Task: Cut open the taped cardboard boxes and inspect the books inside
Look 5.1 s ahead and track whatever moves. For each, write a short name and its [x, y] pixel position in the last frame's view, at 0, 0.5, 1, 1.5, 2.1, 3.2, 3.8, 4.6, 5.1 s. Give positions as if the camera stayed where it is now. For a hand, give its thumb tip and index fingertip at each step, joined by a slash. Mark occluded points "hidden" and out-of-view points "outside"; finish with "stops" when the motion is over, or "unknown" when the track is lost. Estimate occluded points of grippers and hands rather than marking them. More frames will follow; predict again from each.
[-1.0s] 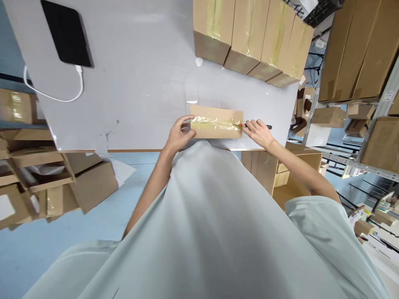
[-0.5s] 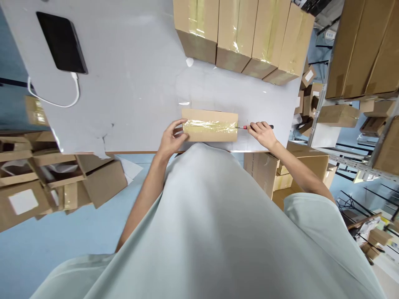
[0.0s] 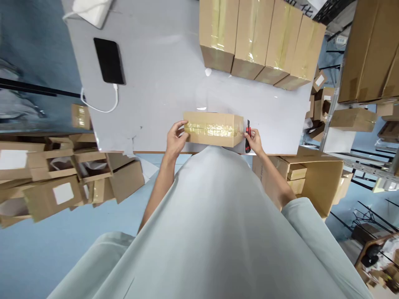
small taped cardboard box: [213, 130] [224, 122] [220, 128] [217, 128] [217, 129] [220, 130] [217, 126] stops
red and black utility knife: [248, 137] [249, 125] [242, 130] [212, 141] [205, 140] [198, 144] [246, 139] [240, 132] [240, 132]
left hand: [187, 135]/[186, 123] [205, 133]/[205, 122] [201, 117]/[201, 112] [199, 121]/[200, 115] [203, 120]/[203, 115] [200, 118]/[201, 115] [225, 127]/[228, 121] [234, 133]/[235, 125] [234, 133]/[236, 124]
right hand: [245, 130]/[249, 131] [244, 131]/[252, 126] [237, 135]/[245, 128] [209, 148]/[212, 133] [206, 148]/[208, 130] [200, 159]/[200, 144] [243, 145]/[246, 131] [240, 141]/[239, 122] [240, 139]/[238, 121]

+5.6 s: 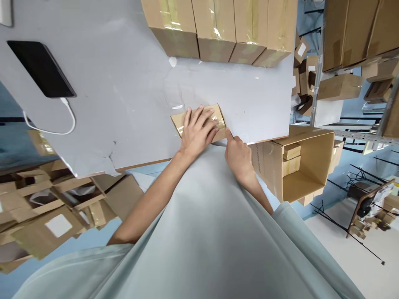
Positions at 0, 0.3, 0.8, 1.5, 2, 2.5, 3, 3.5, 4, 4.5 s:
small taped cardboard box: [199, 124] [198, 126] [174, 133] [200, 121] [195, 122] [193, 122] [193, 122] [193, 123] [200, 123] [201, 123]
red and black utility knife: [229, 135] [238, 141] [216, 121] [237, 114] [190, 128] [187, 127] [185, 126] [186, 126] [195, 125] [202, 124]
left hand: [220, 130]/[220, 121] [213, 131]/[210, 117] [142, 140]/[137, 130] [170, 126]/[173, 116] [178, 136]/[175, 116] [179, 136]/[176, 116] [179, 137]/[176, 117] [178, 137]/[175, 117] [184, 135]/[176, 115] [183, 133]/[173, 114]
right hand: [233, 147]/[227, 130] [240, 147]/[239, 129] [207, 121]/[213, 126] [231, 118]/[234, 119] [186, 131]/[191, 124] [185, 131]/[192, 125] [182, 131]/[190, 125] [186, 129]/[191, 125] unknown

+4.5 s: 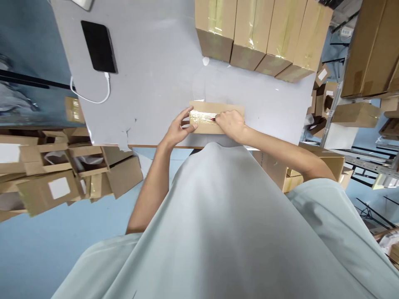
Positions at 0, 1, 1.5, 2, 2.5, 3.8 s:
red and black utility knife: [218, 120] [265, 136] [244, 129] [239, 116] [239, 114] [198, 128]
left hand: [199, 124]/[194, 106] [198, 124]/[194, 108] [185, 118]/[180, 106] unknown
right hand: [216, 125]/[218, 124] [266, 137]/[261, 134] [238, 125]/[238, 128] [233, 121]/[240, 105] [231, 118]/[240, 102] [194, 135]/[203, 120]

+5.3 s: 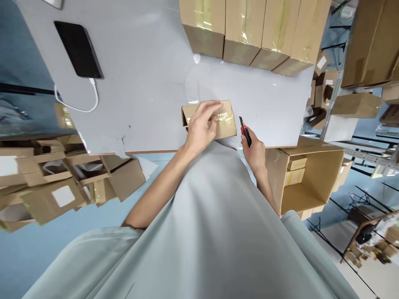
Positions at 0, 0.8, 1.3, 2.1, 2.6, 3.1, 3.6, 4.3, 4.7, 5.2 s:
small taped cardboard box: [210, 120] [209, 119] [205, 121] [205, 123] [206, 126] [207, 126] [200, 130] [187, 125] [205, 122] [203, 125]
red and black utility knife: [246, 133] [245, 121] [232, 131] [220, 132] [220, 135] [230, 147] [253, 130] [231, 146] stops
left hand: [220, 117]/[225, 106] [221, 117]/[226, 103] [222, 117]/[227, 106] [226, 125]/[227, 110] [226, 125]/[229, 113] [224, 125]/[226, 112] [200, 126]/[188, 108] unknown
right hand: [243, 136]/[242, 128] [240, 133]/[239, 124] [234, 135]/[232, 136] [232, 138]/[238, 126] [233, 144]/[238, 126] [235, 154]/[240, 140] [251, 132]/[250, 129] [221, 122]/[214, 123] [234, 127]/[231, 125] [226, 122]/[222, 113]

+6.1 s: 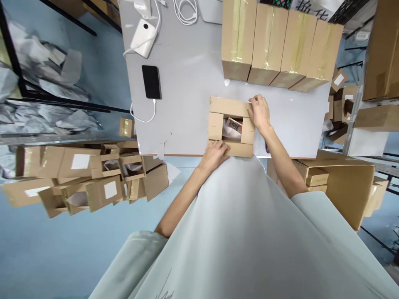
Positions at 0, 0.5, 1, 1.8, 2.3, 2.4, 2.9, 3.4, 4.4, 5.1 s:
small pink picture book: [234, 125] [234, 125] [234, 125] [232, 129] [228, 141] [230, 137] [233, 129] [239, 117] [231, 118] [243, 124]
left hand: [227, 155]/[229, 151] [227, 138]/[229, 135] [216, 143]/[218, 131] [220, 144]/[224, 133] [226, 135]/[230, 133] [228, 130]/[229, 131] [218, 123]/[220, 125] [229, 126]/[229, 124] [225, 122]/[225, 125] [225, 123]/[224, 117]
right hand: [244, 104]/[246, 98] [238, 134]/[237, 132] [265, 139]/[261, 136] [246, 130]/[245, 130] [238, 135]/[237, 135] [243, 131]/[243, 123] [247, 132]/[245, 130] [231, 132]/[234, 122] [255, 123]/[254, 115] [251, 126]/[242, 124]

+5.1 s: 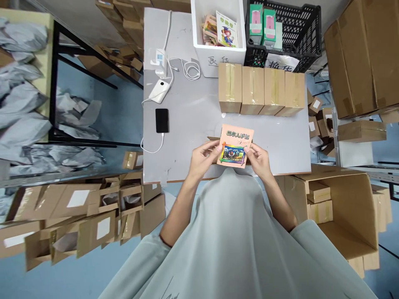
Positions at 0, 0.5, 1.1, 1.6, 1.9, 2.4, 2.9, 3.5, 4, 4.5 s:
small pink picture book: [235, 146] [233, 145] [231, 138] [231, 148] [228, 145] [230, 143] [230, 147] [230, 134] [233, 146] [228, 140]
left hand: [224, 147]/[222, 142] [226, 149]/[222, 150] [234, 155]/[234, 151] [225, 152]/[222, 157] [223, 148]/[222, 153] [234, 157]/[234, 152] [226, 152]/[221, 155] [228, 148]/[224, 151] [222, 147]/[221, 145] [224, 148]/[224, 147]
right hand: [244, 147]/[238, 147] [244, 143]/[242, 140] [227, 150]/[228, 150] [234, 148]/[231, 149] [233, 144]/[237, 137] [232, 147]/[231, 145] [237, 146]/[234, 144] [228, 154]/[229, 143] [241, 149]/[236, 146] [238, 147]/[238, 140]

